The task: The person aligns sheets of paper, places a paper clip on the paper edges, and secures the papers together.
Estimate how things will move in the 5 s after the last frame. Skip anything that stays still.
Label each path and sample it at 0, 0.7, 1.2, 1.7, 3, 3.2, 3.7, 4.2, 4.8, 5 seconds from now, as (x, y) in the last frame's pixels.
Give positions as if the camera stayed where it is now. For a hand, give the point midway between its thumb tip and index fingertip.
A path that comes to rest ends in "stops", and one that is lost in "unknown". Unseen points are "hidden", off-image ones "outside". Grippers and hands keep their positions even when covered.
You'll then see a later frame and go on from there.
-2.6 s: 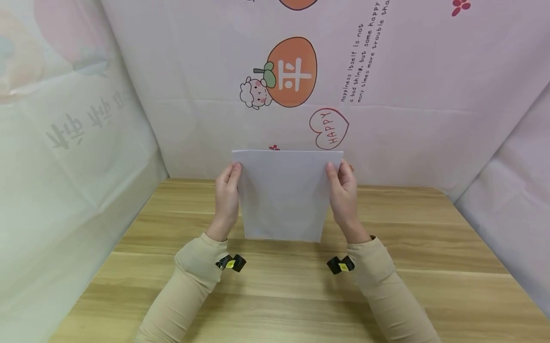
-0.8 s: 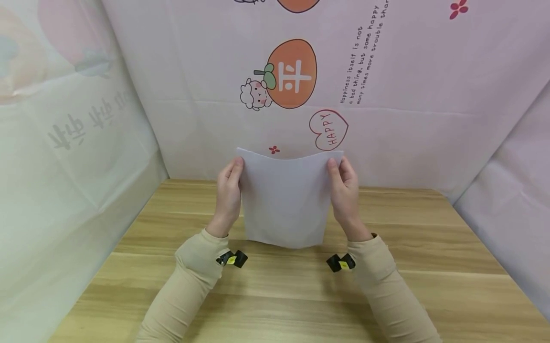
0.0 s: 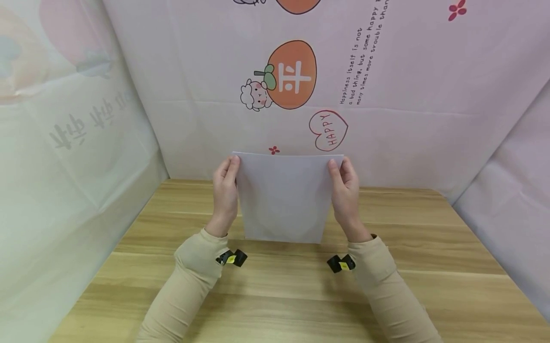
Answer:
left hand: (245, 162) (246, 159) (246, 158) (247, 161) (255, 174) (255, 174) (255, 172) (256, 172) (255, 181) (255, 186)
right hand: (335, 159) (335, 160) (336, 157) (334, 158) (323, 175) (324, 174) (325, 172) (325, 172) (319, 185) (317, 190)

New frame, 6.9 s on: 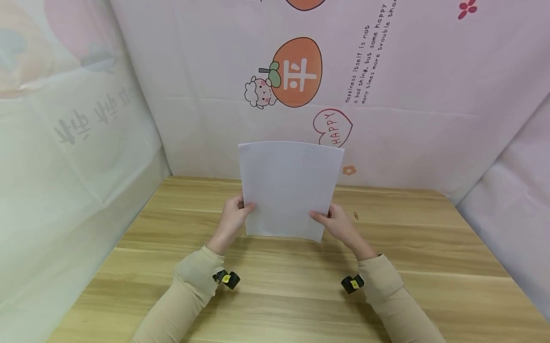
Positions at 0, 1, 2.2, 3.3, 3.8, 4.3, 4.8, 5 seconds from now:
left hand: (261, 200) (262, 202) (256, 214) (256, 216) (257, 218) (257, 216) (259, 208) (260, 208)
right hand: (316, 208) (315, 208) (319, 220) (318, 223) (318, 224) (315, 219) (314, 210) (314, 208)

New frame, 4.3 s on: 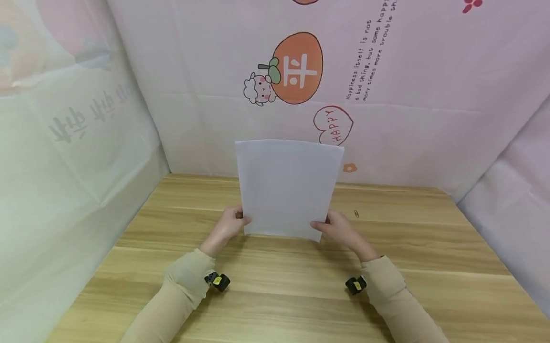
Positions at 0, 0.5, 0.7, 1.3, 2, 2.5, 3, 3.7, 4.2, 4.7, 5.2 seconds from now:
left hand: (257, 215) (258, 206) (260, 207) (260, 206) (262, 199) (259, 193) (252, 175) (246, 160) (244, 155) stops
right hand: (316, 218) (314, 209) (315, 206) (316, 204) (317, 194) (315, 195) (315, 196) (317, 200) (320, 204) (324, 205) (328, 214)

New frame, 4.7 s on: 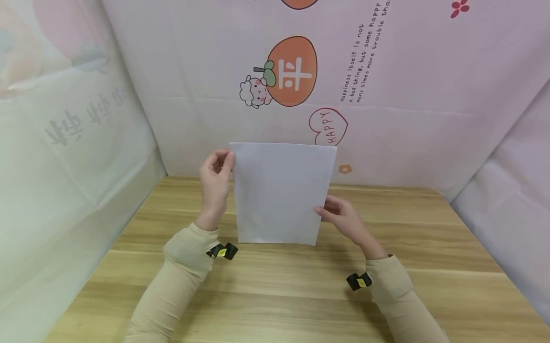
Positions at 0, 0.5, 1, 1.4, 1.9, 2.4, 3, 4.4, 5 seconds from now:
right hand: (320, 205) (323, 214) (324, 219) (334, 221) (345, 219) (351, 216) (355, 216) (359, 211) (365, 213)

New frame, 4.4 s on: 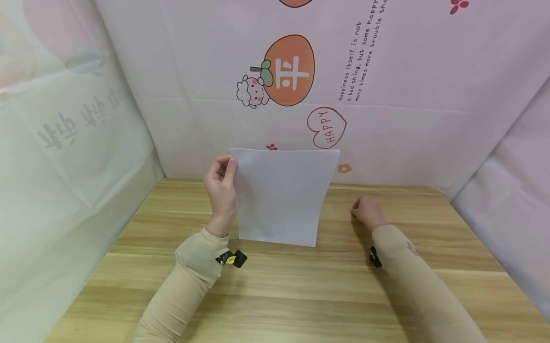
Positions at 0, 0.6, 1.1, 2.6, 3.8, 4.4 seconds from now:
small paper clip: hidden hidden hidden (351, 214) (350, 207) (345, 202)
right hand: (358, 211) (365, 213) (364, 213) (357, 209) (354, 202) (349, 195)

